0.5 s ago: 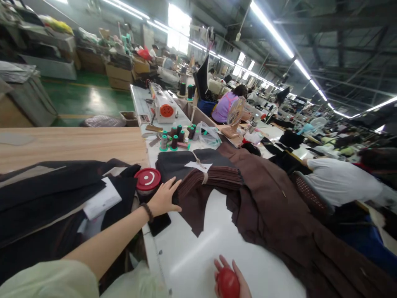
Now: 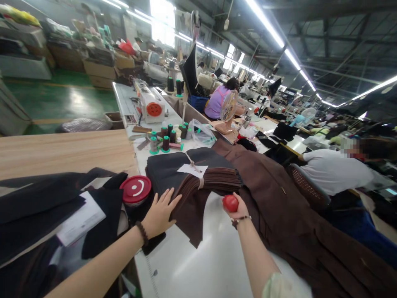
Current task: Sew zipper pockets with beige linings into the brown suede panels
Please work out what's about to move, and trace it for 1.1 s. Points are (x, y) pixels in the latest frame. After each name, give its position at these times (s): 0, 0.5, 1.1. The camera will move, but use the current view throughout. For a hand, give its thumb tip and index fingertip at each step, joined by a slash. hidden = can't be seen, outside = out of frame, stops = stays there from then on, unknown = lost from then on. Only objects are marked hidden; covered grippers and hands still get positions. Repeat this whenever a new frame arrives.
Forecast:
red tomato: (230, 203) (227, 230) (222, 290)
left hand: (171, 215)/(181, 195) (182, 210)/(189, 198) (186, 221)/(189, 200)

